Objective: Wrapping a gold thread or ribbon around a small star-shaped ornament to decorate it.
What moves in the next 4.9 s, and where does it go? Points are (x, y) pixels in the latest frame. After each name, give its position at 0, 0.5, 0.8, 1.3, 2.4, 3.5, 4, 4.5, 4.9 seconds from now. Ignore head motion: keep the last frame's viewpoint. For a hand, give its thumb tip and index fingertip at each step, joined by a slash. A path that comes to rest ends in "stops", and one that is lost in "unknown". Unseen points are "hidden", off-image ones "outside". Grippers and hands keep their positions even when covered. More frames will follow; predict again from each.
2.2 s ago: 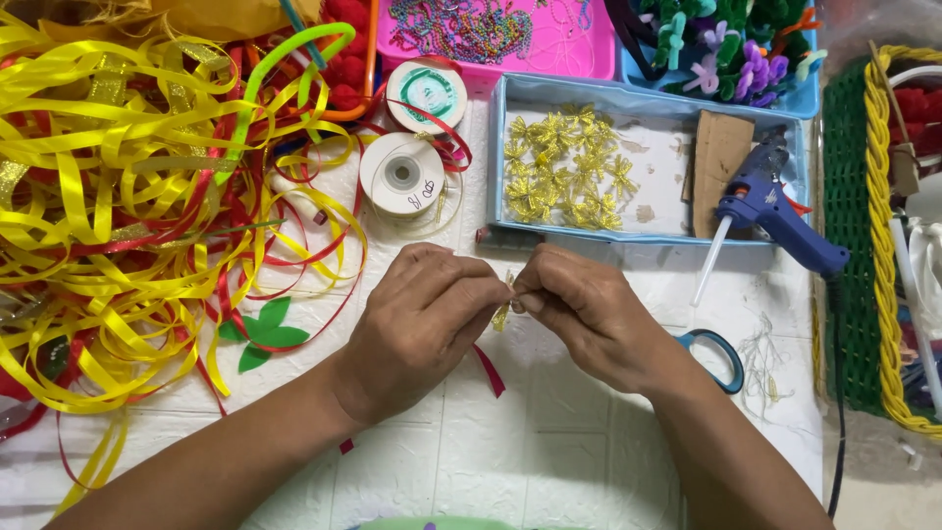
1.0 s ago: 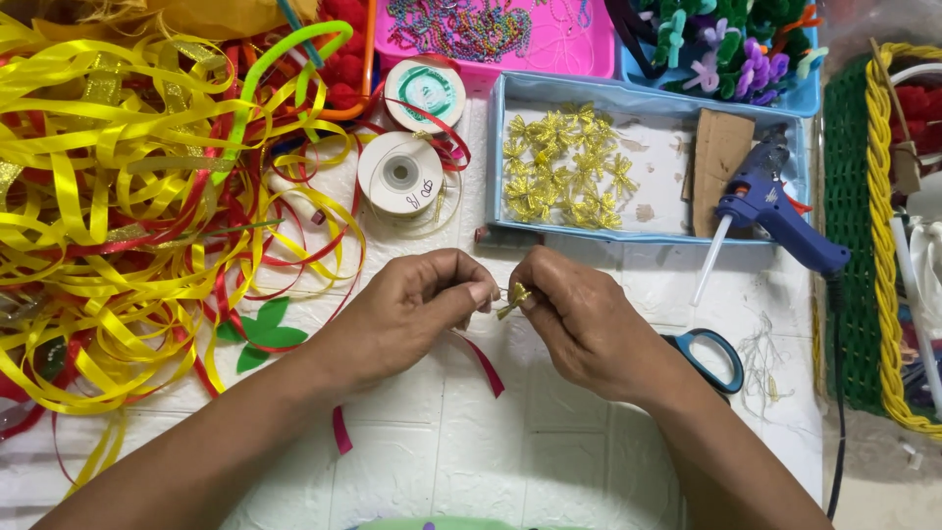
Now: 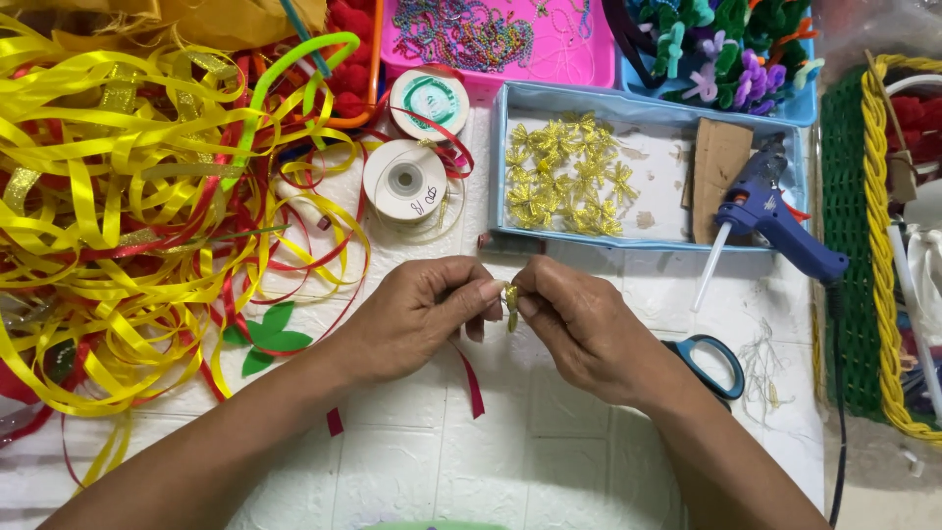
small gold ribbon bow with thread: (509, 300) (491, 276) (488, 283) (488, 276) (489, 270) (504, 329) (486, 374) (480, 362) (507, 372)
left hand: (497, 281)/(498, 310) (472, 252)/(474, 284) (472, 256)/(478, 281) (469, 251)/(478, 277) (460, 247)/(473, 283) (514, 305)/(518, 306) (528, 366)/(534, 349) (509, 341)/(518, 332) (522, 351)/(516, 341)
right hand: (528, 294)/(516, 310) (536, 292)/(513, 307) (529, 293)/(513, 317) (528, 291)/(506, 311) (532, 297)/(516, 312) (541, 308)/(536, 323) (522, 301)/(527, 313) (529, 345)/(525, 330) (549, 334)/(547, 359)

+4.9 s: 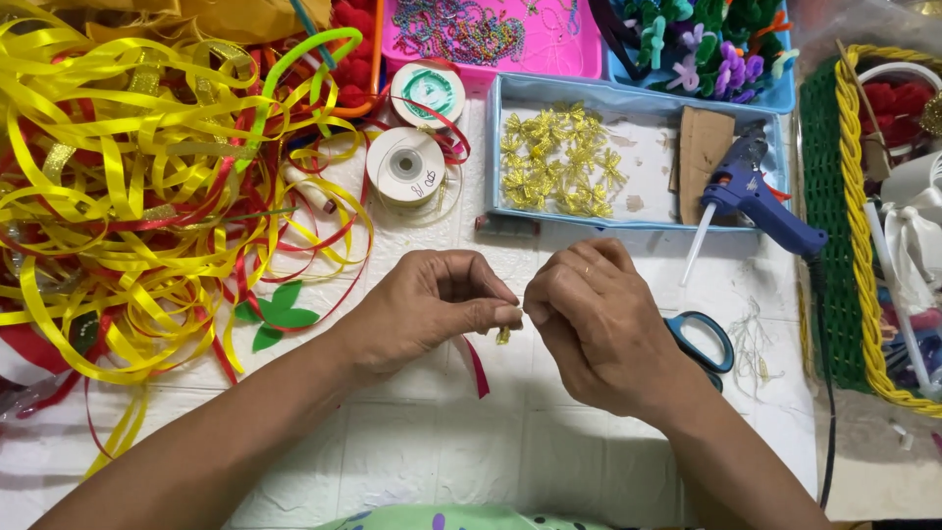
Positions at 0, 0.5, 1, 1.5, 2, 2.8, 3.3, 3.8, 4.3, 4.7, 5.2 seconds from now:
small gold ribbon bow with thread: (503, 334) (488, 310) (499, 289) (502, 286) (498, 289) (505, 304) (505, 311) (502, 309) stops
left hand: (518, 317)/(512, 309) (502, 290)/(487, 280) (480, 289)/(483, 282) (476, 283)/(479, 279) (486, 272)/(482, 276) (504, 287)/(485, 283) (502, 289)/(498, 280) (503, 290)/(495, 280) (501, 287)/(494, 276) stops
right hand: (542, 295)/(541, 318) (511, 311)/(509, 272) (512, 289)/(520, 293) (517, 286)/(520, 288) (527, 299)/(511, 281) (513, 292)/(508, 290) (519, 288)/(514, 301) (540, 270)/(520, 275) (556, 252)/(548, 251) (518, 286)/(511, 293) (559, 266)/(560, 274)

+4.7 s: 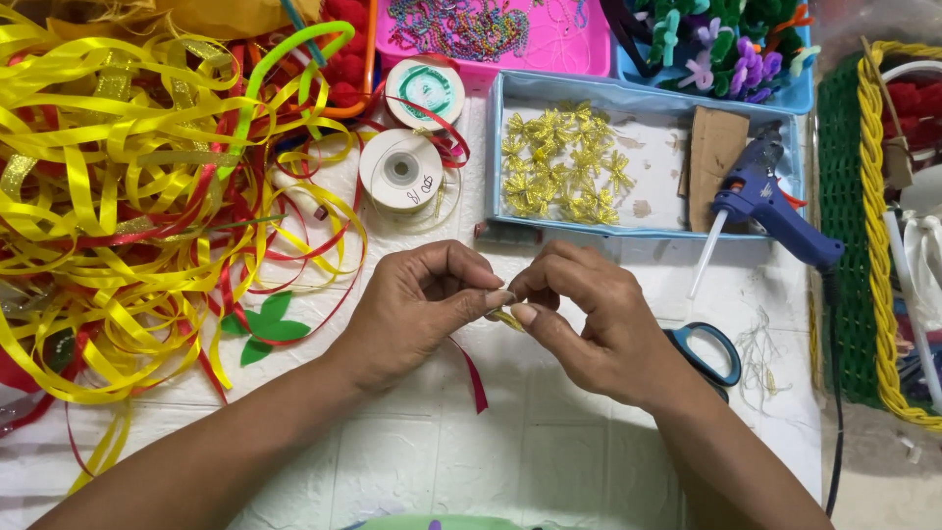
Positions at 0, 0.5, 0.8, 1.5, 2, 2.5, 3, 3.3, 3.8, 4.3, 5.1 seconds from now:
small gold ribbon bow with thread: (505, 317) (503, 314) (503, 313) (521, 293) (521, 306) (511, 311) (517, 278) (541, 286) (551, 292) (513, 302) (492, 274)
left hand: (497, 296)/(492, 284) (499, 295)/(497, 285) (501, 295)/(489, 287) (494, 277)/(489, 269) (489, 277)/(479, 274) (485, 286)/(478, 278) (428, 207)/(417, 180) (429, 230)/(452, 200) (506, 302)/(524, 312) (490, 257)/(493, 268) (456, 230)/(459, 244)
right hand: (517, 303)/(510, 309) (561, 278)/(562, 286) (558, 282)/(542, 291) (545, 290)/(547, 311) (553, 293)/(551, 312) (552, 297)/(542, 311) (554, 298)/(555, 314) (566, 295)/(562, 312) (586, 306)/(580, 326) (544, 333)/(539, 351) (526, 317)/(519, 328)

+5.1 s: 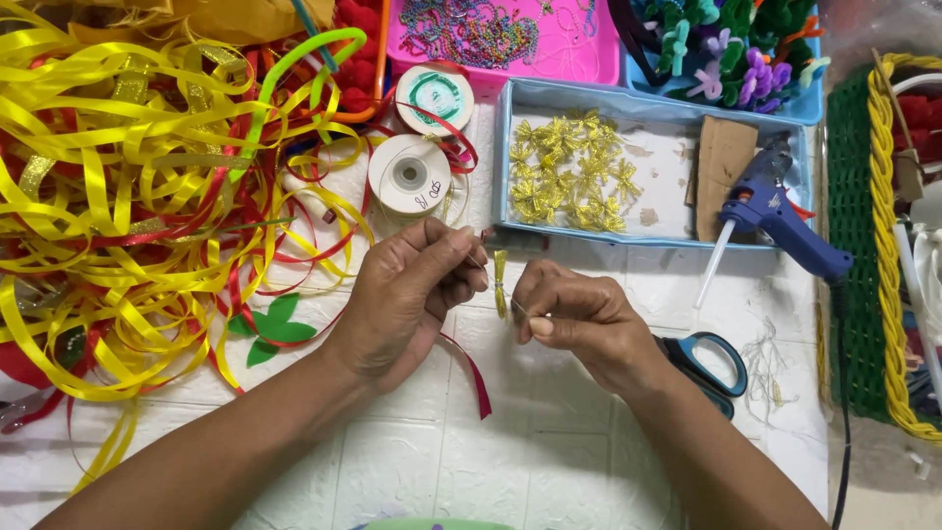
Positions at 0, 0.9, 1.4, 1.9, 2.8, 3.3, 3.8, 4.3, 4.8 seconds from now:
small gold ribbon bow with thread: (499, 283) (502, 350) (502, 346) (483, 312) (497, 335) (509, 338) (501, 326) (512, 319) (516, 312)
left hand: (464, 238)/(467, 253) (510, 309)/(481, 280) (508, 311)/(494, 269) (496, 295)/(493, 254) (492, 319)/(515, 267) (510, 321)/(535, 280) (496, 308)/(515, 250) (500, 301)/(518, 236) (493, 304)/(500, 234)
right hand: (533, 326)/(525, 337) (528, 326)/(534, 343) (529, 319)/(529, 341) (528, 311)/(524, 337) (534, 298)/(529, 321) (528, 295)/(518, 315) (523, 296)/(502, 294) (523, 295)/(515, 303) (528, 297)/(522, 305)

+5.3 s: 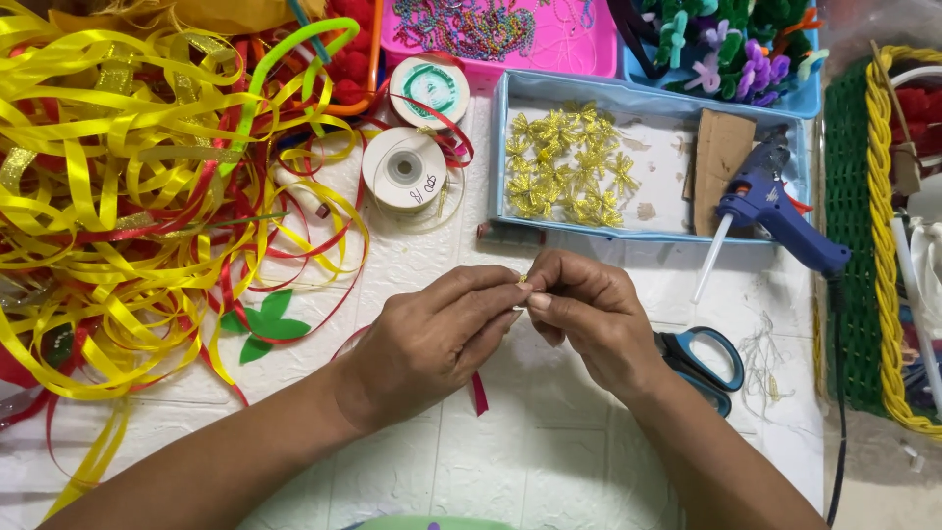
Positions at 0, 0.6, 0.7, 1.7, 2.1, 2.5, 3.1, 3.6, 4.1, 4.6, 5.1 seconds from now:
small gold ribbon bow with thread: (521, 293) (502, 328) (495, 319) (507, 310) (508, 307) (516, 303) (504, 289) (514, 289) (483, 264) (502, 287) (527, 285)
left hand: (510, 310)/(524, 285) (506, 308)/(511, 295) (499, 294)/(506, 292) (460, 233)/(469, 246) (488, 308)/(489, 300) (498, 285)/(494, 306) (486, 259)/(487, 276) (489, 261)/(494, 278) (454, 232)/(459, 251) (467, 264)/(472, 280) (478, 269)/(492, 210)
right hand: (533, 298)/(525, 301) (525, 305)/(520, 313) (524, 305)/(519, 310) (525, 313)/(507, 317) (527, 310)/(516, 321) (531, 311)/(518, 317) (556, 300)/(543, 310) (554, 306)/(534, 306) (608, 283)/(591, 276) (533, 314)/(528, 291) (556, 283)/(540, 297)

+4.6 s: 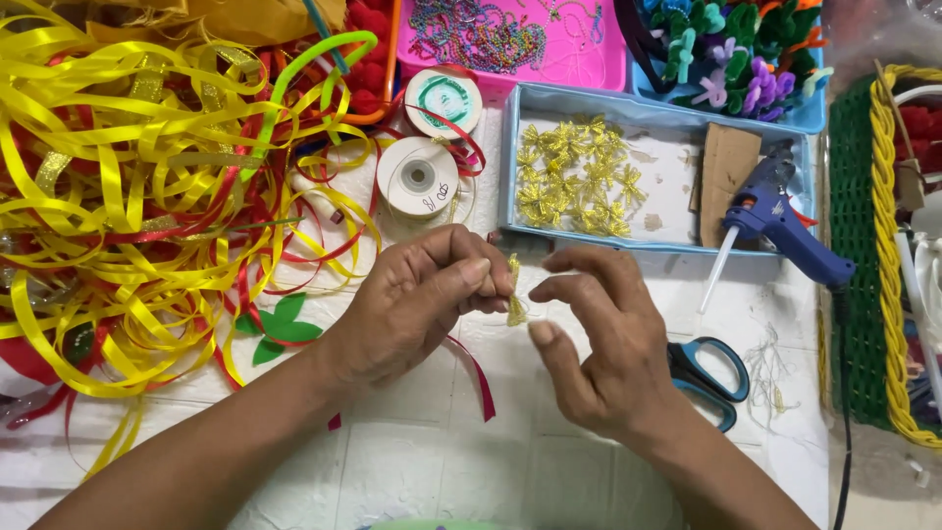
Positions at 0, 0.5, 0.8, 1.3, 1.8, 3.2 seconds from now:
small gold ribbon bow with thread: (514, 291) (536, 291) (524, 292) (519, 277) (525, 277) (544, 320)
left hand: (480, 269)/(484, 285) (490, 274)/(503, 217) (523, 306)/(536, 276) (505, 272)/(508, 264) (513, 274)/(514, 264) (523, 315)/(537, 307)
right hand: (544, 319)/(538, 297) (566, 290)/(549, 303) (552, 290)/(536, 314) (584, 255)/(565, 255) (543, 284)/(528, 300) (576, 264)/(557, 248)

